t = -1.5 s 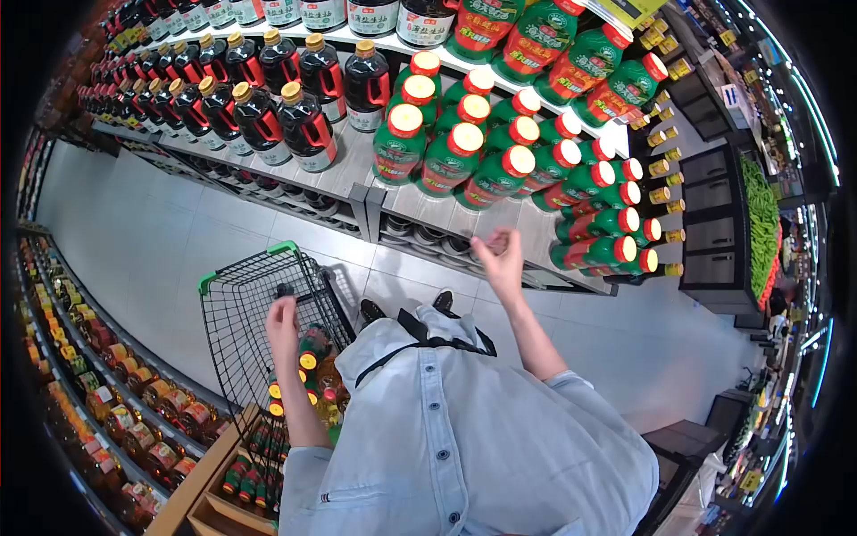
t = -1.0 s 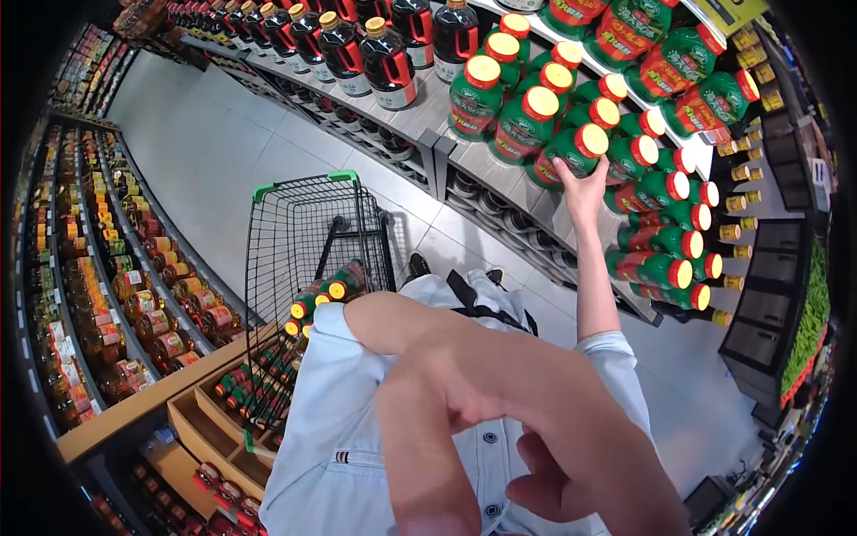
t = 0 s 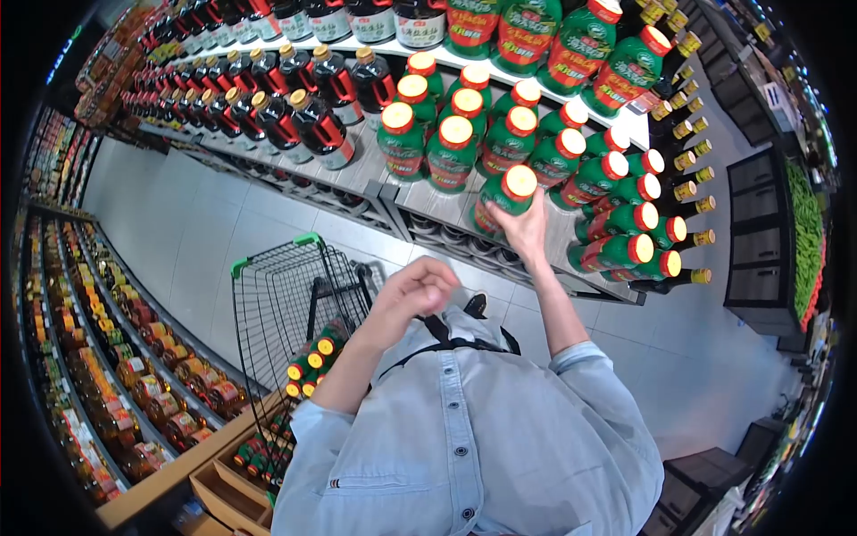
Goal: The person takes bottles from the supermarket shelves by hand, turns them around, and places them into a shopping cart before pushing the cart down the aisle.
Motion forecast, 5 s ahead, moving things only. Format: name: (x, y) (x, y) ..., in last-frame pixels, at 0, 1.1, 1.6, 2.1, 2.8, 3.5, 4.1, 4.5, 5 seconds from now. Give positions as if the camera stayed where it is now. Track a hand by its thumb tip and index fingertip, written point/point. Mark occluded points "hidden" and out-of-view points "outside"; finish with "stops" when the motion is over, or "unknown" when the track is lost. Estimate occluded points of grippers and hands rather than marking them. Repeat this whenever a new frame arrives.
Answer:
green oyster sauce bottle: (503, 201) (428, 235) (430, 236) (441, 246) (304, 306) (284, 338) (298, 339) stops
left hand: (436, 291)/(451, 281) (446, 299)/(396, 238) (445, 303)/(391, 243) (413, 294)/(384, 251) (278, 306)/(258, 299) (280, 337)/(268, 349) (298, 346)/(285, 355) (315, 303)/(310, 309) (356, 283)/(360, 287)
right hand: (491, 204)/(522, 183) (419, 259)/(415, 206) (444, 259)/(408, 213) (469, 263)/(413, 224) (345, 330)/(323, 262) (444, 310)/(454, 289) (441, 304)/(454, 291) (443, 181)/(490, 158) (435, 174)/(468, 152)

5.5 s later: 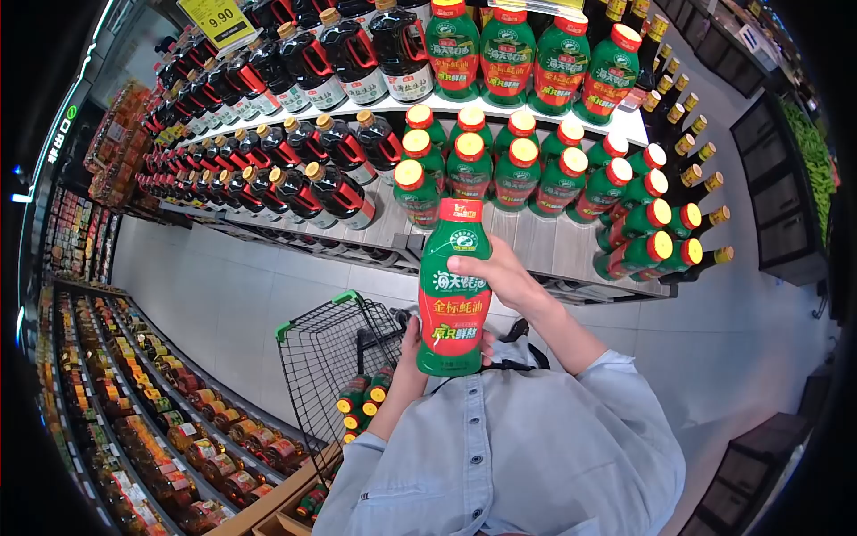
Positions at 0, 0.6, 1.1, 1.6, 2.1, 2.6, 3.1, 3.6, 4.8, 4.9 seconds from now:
green oyster sauce bottle: (454, 288) (465, 281) (464, 296) (457, 305) (416, 322) (327, 370) (302, 379) (326, 380) (345, 384) (345, 384)
left hand: (408, 315)/(474, 314) (482, 329)/(435, 285) (482, 342)/(444, 285) (458, 368)/(464, 321) (389, 349)/(395, 301) (333, 381)/(308, 367) (305, 383)/(294, 392) (326, 386)/(312, 392) (449, 193)/(387, 180) (445, 193)/(392, 178)
right hand: (450, 262)/(446, 237) (475, 264)/(449, 237) (467, 342)/(449, 260) (486, 301)/(446, 254) (425, 338)/(421, 295) (374, 367)/(358, 334) (477, 339)/(482, 321) (492, 349)/(503, 334) (519, 324)/(526, 316) (526, 325)/(533, 317)

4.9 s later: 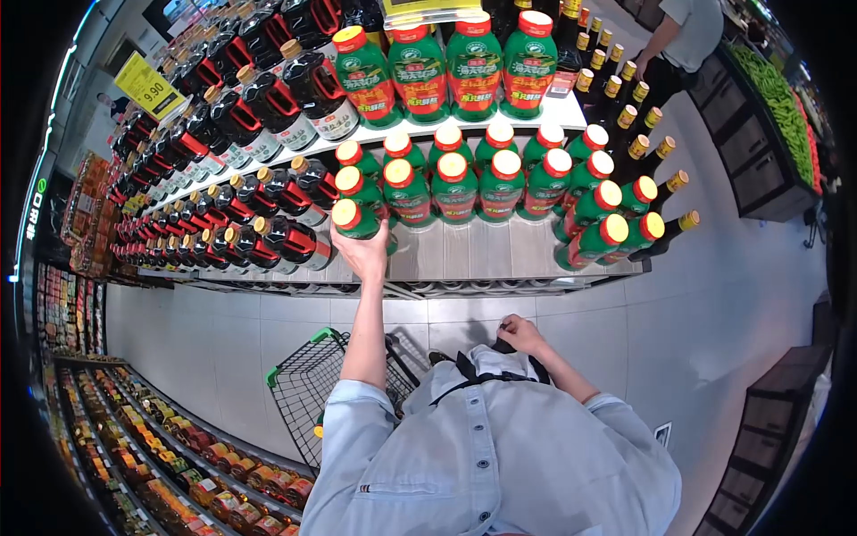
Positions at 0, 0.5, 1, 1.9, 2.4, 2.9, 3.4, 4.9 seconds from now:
green oyster sauce bottle: (359, 224) (372, 288) (393, 330) (400, 330) (399, 325) stops
left hand: (385, 223)/(332, 219) (364, 298)/(341, 268) (329, 347)/(386, 272) (334, 341)/(396, 271) (333, 327)/(393, 265) (331, 323)/(392, 260) (331, 322)/(393, 258) unknown
right hand: (498, 332)/(505, 322) (466, 297)/(457, 299) (434, 380)/(415, 352) (439, 384)/(420, 356) (436, 374)/(421, 353) (432, 371)/(417, 349) (433, 371)/(418, 345) (436, 376)/(424, 350)

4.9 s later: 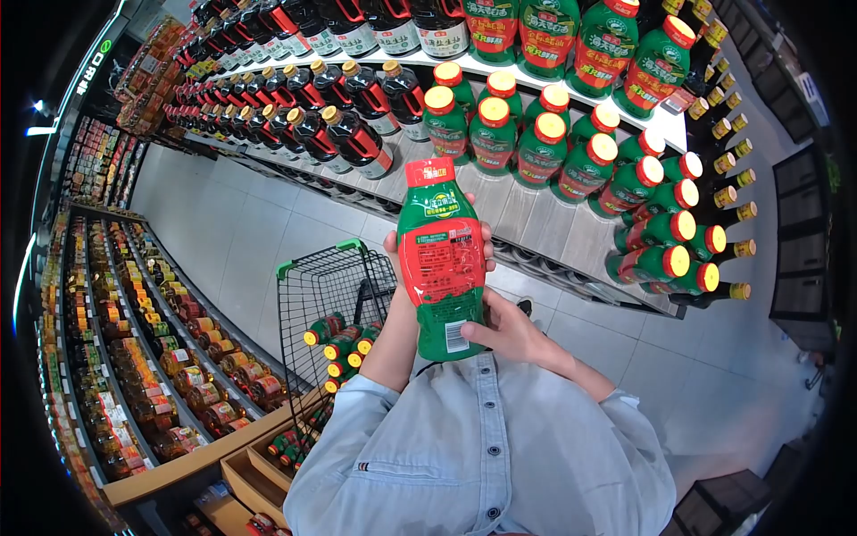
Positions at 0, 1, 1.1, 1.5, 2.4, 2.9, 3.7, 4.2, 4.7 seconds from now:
green oyster sauce bottle: (443, 261) (447, 252) (452, 257) (468, 271) (298, 316) (332, 325) (350, 322) hidden hidden
right hand: (460, 329)/(456, 297) (453, 323)/(470, 264) (452, 321)/(468, 258) (527, 319)/(447, 320) (431, 310)/(426, 286) (499, 326)/(506, 313) (504, 324)/(513, 314) (589, 184)/(629, 165) (573, 182)/(602, 168)

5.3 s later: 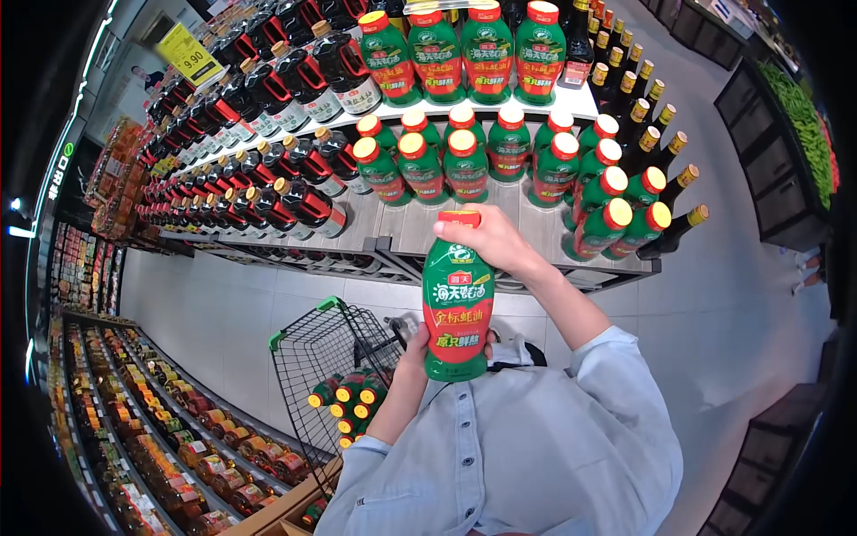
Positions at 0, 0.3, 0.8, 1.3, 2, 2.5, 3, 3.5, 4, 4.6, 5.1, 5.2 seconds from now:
green oyster sauce bottle: (458, 297) (443, 297) (439, 281) (460, 286) (417, 323) (341, 352) (337, 367) (380, 376) (378, 381) hidden hidden hidden
green oyster sauce bottle: (466, 166) (466, 166) (466, 166) (466, 166) (466, 166) (466, 166) (466, 166) (466, 166) (466, 166) (465, 167) (467, 222) (457, 247)
left hand: (414, 323)/(484, 314) (398, 321)/(472, 315) (430, 316)/(451, 295) (424, 336)/(421, 307) (396, 338)/(362, 300) (311, 357)/(292, 355) (329, 364)/(315, 369) (382, 380)/(369, 371) (381, 386)/(374, 374) (377, 354)/(364, 351) (391, 331)/(396, 325) (393, 320)/(413, 313)
right hand: (438, 229)/(448, 235) (431, 216)/(433, 235) (445, 237)/(437, 224) (492, 271)/(420, 276) (437, 360)/(406, 289) (401, 347)/(384, 297) (471, 342)/(467, 314) (480, 338)/(488, 320) (480, 322)/(485, 309) (452, 177)/(483, 141) (456, 220)/(477, 197) (451, 232)/(459, 212)

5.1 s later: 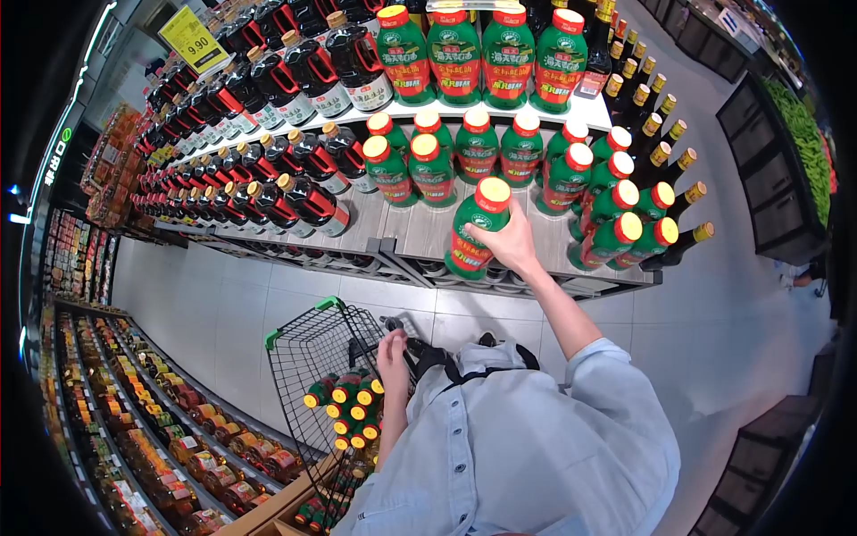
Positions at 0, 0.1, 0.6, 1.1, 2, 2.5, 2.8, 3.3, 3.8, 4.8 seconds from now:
green oyster sauce bottle: (478, 229) (469, 254) (457, 291) (449, 281) (460, 293) (401, 351) (322, 358) (348, 370) (363, 370) hidden
left hand: (396, 337)/(400, 330) (399, 326)/(418, 318) (411, 334)/(474, 326) (463, 341)/(418, 303) (451, 348)/(426, 307) (389, 352)/(363, 334) (303, 363)/(282, 366) (343, 369)/(328, 375) (360, 371)/(345, 376) (399, 332)/(384, 328)
right hand: (470, 227)/(492, 205) (467, 241)/(474, 220) (454, 262)/(445, 249) (453, 289)/(433, 264) (470, 347)/(444, 268) (425, 383)/(394, 317) (449, 337)/(445, 299) (498, 346)/(507, 332) (500, 335)/(511, 325) (544, 169)/(598, 161)

